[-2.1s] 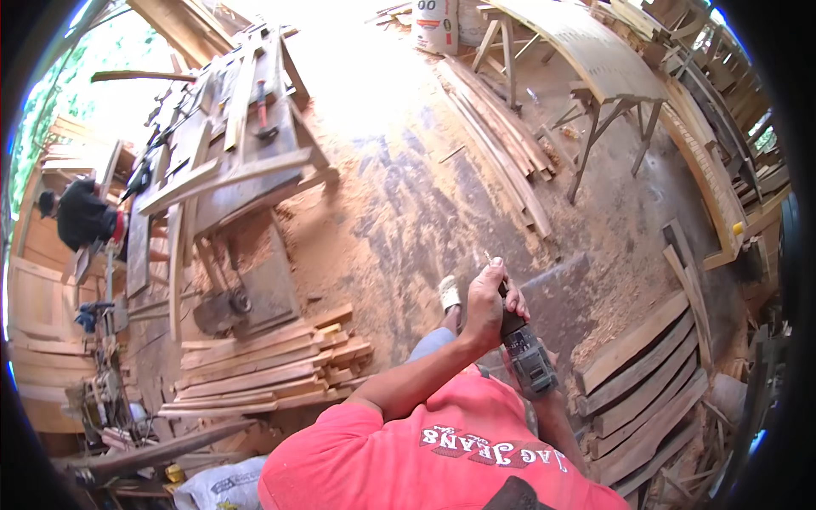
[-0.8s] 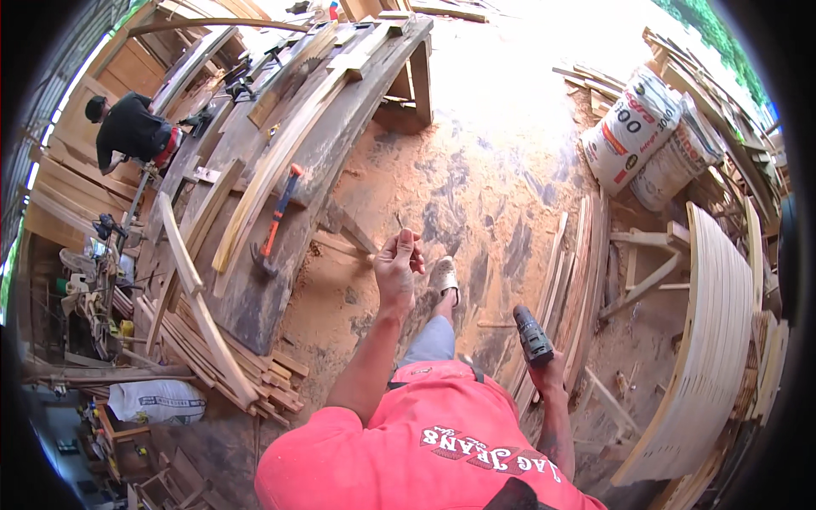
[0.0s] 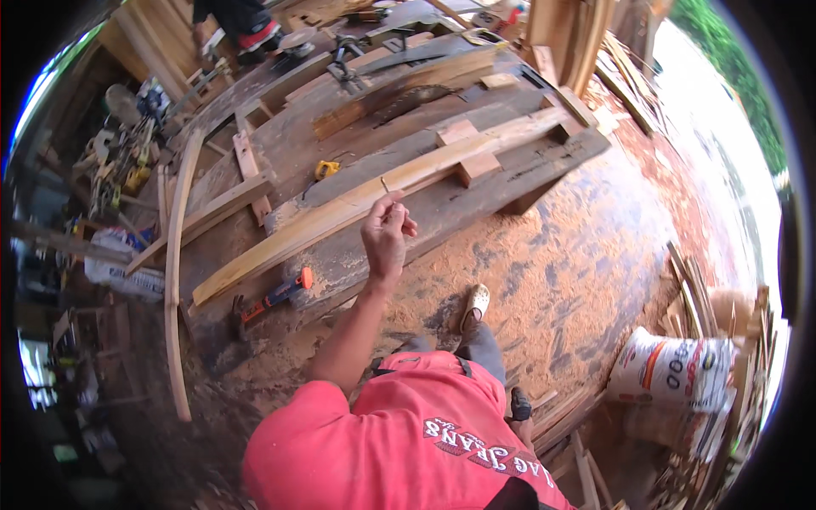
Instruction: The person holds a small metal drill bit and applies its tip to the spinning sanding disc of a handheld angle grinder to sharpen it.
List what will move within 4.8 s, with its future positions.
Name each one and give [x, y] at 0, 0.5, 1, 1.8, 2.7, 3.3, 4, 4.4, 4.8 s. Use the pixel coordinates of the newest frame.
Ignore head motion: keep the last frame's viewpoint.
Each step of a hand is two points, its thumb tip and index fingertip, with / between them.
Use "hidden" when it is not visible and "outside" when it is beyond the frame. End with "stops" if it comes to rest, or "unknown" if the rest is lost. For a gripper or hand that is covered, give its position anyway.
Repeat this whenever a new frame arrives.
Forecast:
dark cordless drill: [520, 404] [592, 139] [515, 63] [495, 61] [497, 64] [501, 74] stops
shiny silver drill bit: [385, 185] [319, 171] [313, 179] [319, 174] [317, 177] [320, 174] [321, 176] stops
left hand: [404, 202]/[400, 188] [339, 173]/[333, 169] [335, 184]/[325, 176] [335, 180]/[328, 173] [334, 185]/[332, 178] [331, 186]/[331, 176] [334, 189]/[338, 183] stops
right hand: [506, 412]/[515, 400] [573, 140]/[576, 137] [497, 65]/[501, 65] [480, 69]/[485, 85] [479, 68]/[484, 85] [483, 81]/[486, 75] stops

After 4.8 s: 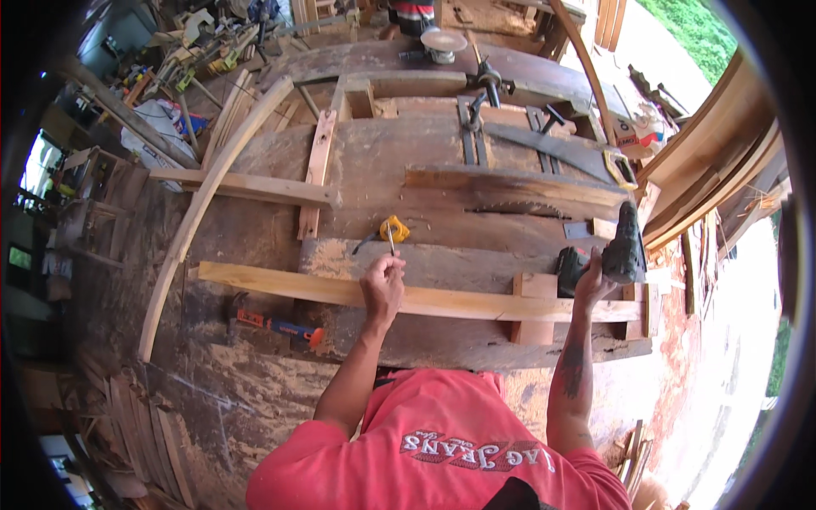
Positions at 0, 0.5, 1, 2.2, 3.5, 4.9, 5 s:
left hand: [395, 261]/[398, 258] [394, 257]/[385, 241] [391, 256]/[392, 244] [392, 255]/[383, 243] [391, 254]/[388, 243] stops
right hand: [596, 248]/[601, 242] [596, 248]/[592, 253] [590, 249]/[596, 244] [596, 247]/[598, 244] [595, 249]/[591, 259] [594, 247]/[604, 240] [594, 248]/[605, 241]

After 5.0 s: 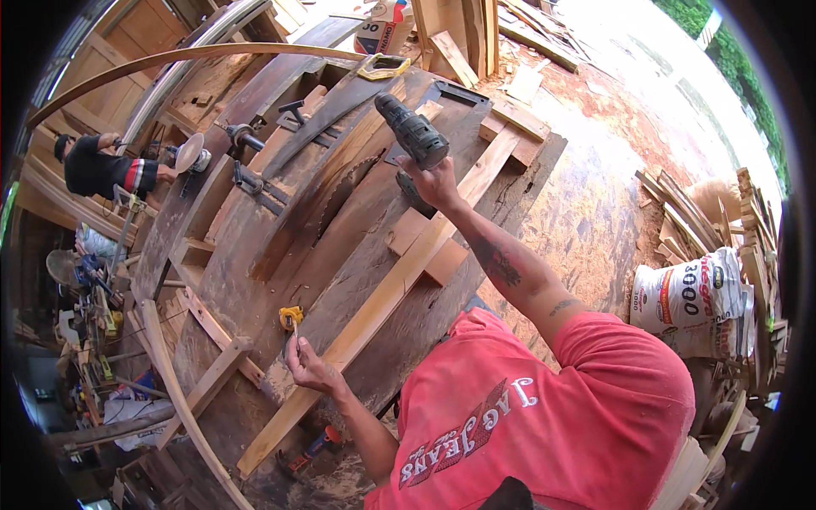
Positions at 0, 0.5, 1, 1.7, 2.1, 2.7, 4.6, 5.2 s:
shiny silver drill bit: [294, 329] [317, 336] [319, 342] [323, 348] [323, 350] [322, 348] [309, 357] [309, 359]
left hand: [300, 338]/[295, 334] [300, 335]/[303, 336] [296, 336]/[301, 337] [298, 335]/[303, 341] [298, 334]/[303, 341] [295, 337]/[302, 342] [280, 353]/[289, 346] [279, 354]/[287, 345]
right hand: [401, 158]/[404, 142] [408, 153]/[414, 161] stops

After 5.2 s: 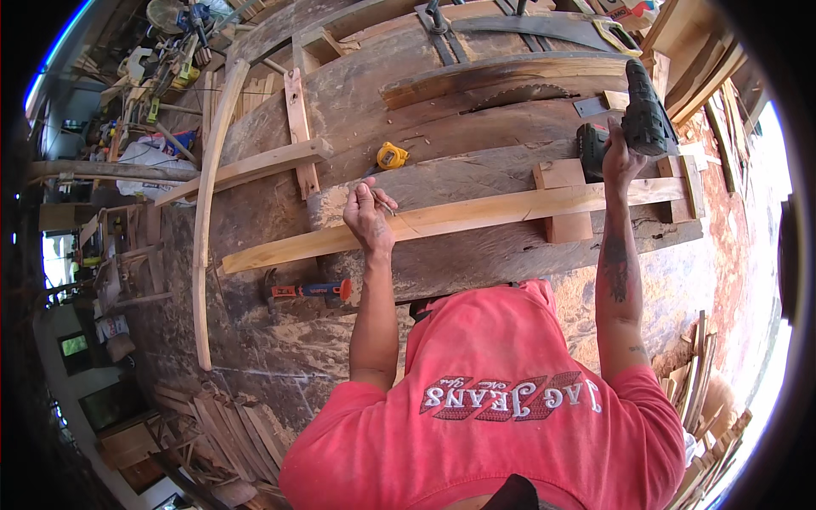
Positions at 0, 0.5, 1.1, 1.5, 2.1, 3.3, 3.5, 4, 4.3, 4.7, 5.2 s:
dark cordless drill: [643, 120] [643, 119] [644, 119] [638, 121] [638, 117] [501, 318] [389, 438] [316, 472] [257, 457] [214, 431] [157, 382]
shiny silver drill bit: [385, 207] [385, 204] [386, 205] [387, 206] hidden [378, 483] [346, 493] [302, 505] hidden hidden hidden
left hand: [361, 180]/[374, 178] [362, 179]/[374, 179] [364, 178]/[374, 181] [366, 179]/[375, 182] [354, 206]/[356, 206] [379, 480]/[378, 471] [347, 492]/[348, 484] [299, 500]/[298, 497] [242, 477]/[243, 474] [202, 444]/[202, 442] [146, 388]/[146, 387]
right hand: [613, 119]/[611, 136] [613, 119]/[613, 136] [612, 119]/[613, 135] [614, 122]/[609, 128] [607, 115]/[606, 140] [483, 337]/[481, 319] [399, 446]/[389, 441] [330, 476]/[311, 473] [265, 460]/[255, 455] [217, 429]/[210, 426] [161, 385]/[156, 380]

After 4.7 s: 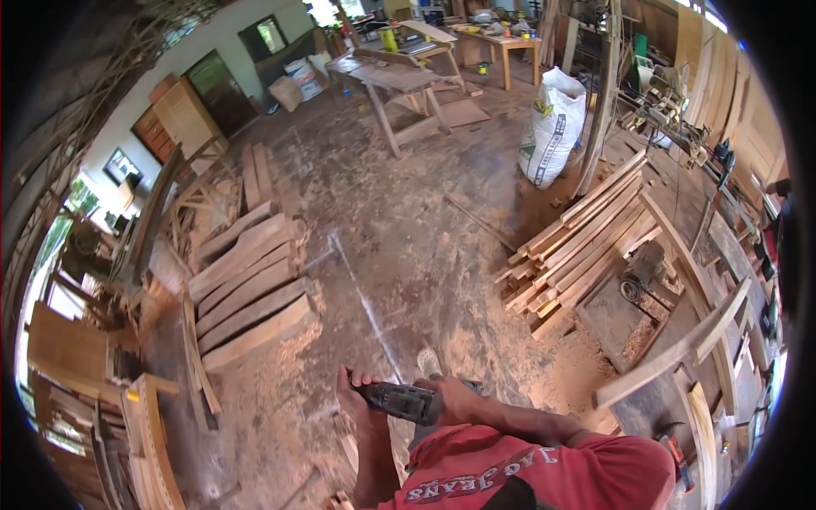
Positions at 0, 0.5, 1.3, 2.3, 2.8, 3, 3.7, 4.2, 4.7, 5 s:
dark cordless drill: [405, 402] [398, 212] [450, 102] [490, 54] [499, 43] [502, 40] [502, 30] [504, 31] stops
shiny silver drill bit: hidden hidden [424, 88] [478, 40] [487, 33] [492, 30] [495, 21] [499, 23] [500, 27] [508, 37]
left hand: [336, 363]/[347, 367] [356, 177]/[363, 179] [428, 88]/[433, 89] [480, 40]/[485, 42] [489, 32]/[492, 34] [495, 29]/[496, 31] [500, 23]/[499, 23] [502, 23]/[502, 25] [500, 25]/[504, 28] [496, 29]/[498, 32]
right hand: [423, 412]/[410, 389] [399, 225]/[397, 207] [453, 106]/[453, 99] [488, 55]/[490, 53] [499, 45]/[499, 42] [501, 41]/[502, 39] [501, 31]/[502, 29] [502, 31]/[502, 31] stops

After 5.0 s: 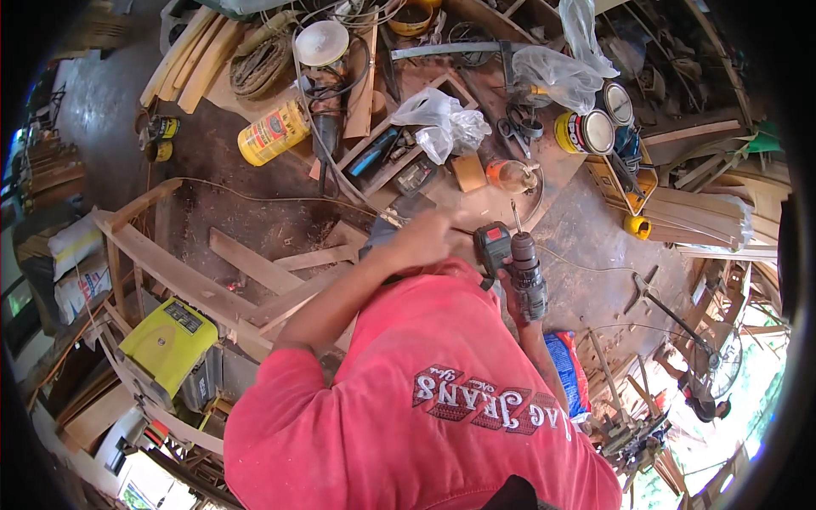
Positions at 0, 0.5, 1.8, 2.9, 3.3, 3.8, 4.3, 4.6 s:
dark cordless drill: [523, 272] [517, 284] [493, 266] [494, 266] [501, 267] [500, 266] [529, 277] [529, 277]
shiny silver drill bit: [515, 215] [518, 222] [476, 209] [490, 201] [512, 199] [511, 200] [570, 226] hidden
dark metal drill bit: hidden hidden [452, 197] [448, 197] [459, 203] [463, 241] [535, 353] [555, 390]
left hand: [469, 237]/[468, 208] [383, 159]/[376, 160] [442, 165]/[450, 161] [443, 168]/[448, 155] [448, 169]/[460, 159] [457, 186]/[470, 174] [544, 280]/[541, 273] [561, 353]/[559, 350]
right hand: [498, 271]/[507, 257] [487, 290]/[502, 273] [461, 273]/[482, 249] [462, 272]/[483, 255] [462, 273]/[480, 262] [463, 273]/[484, 258] [534, 308]/[553, 303] [534, 365]/[546, 349]

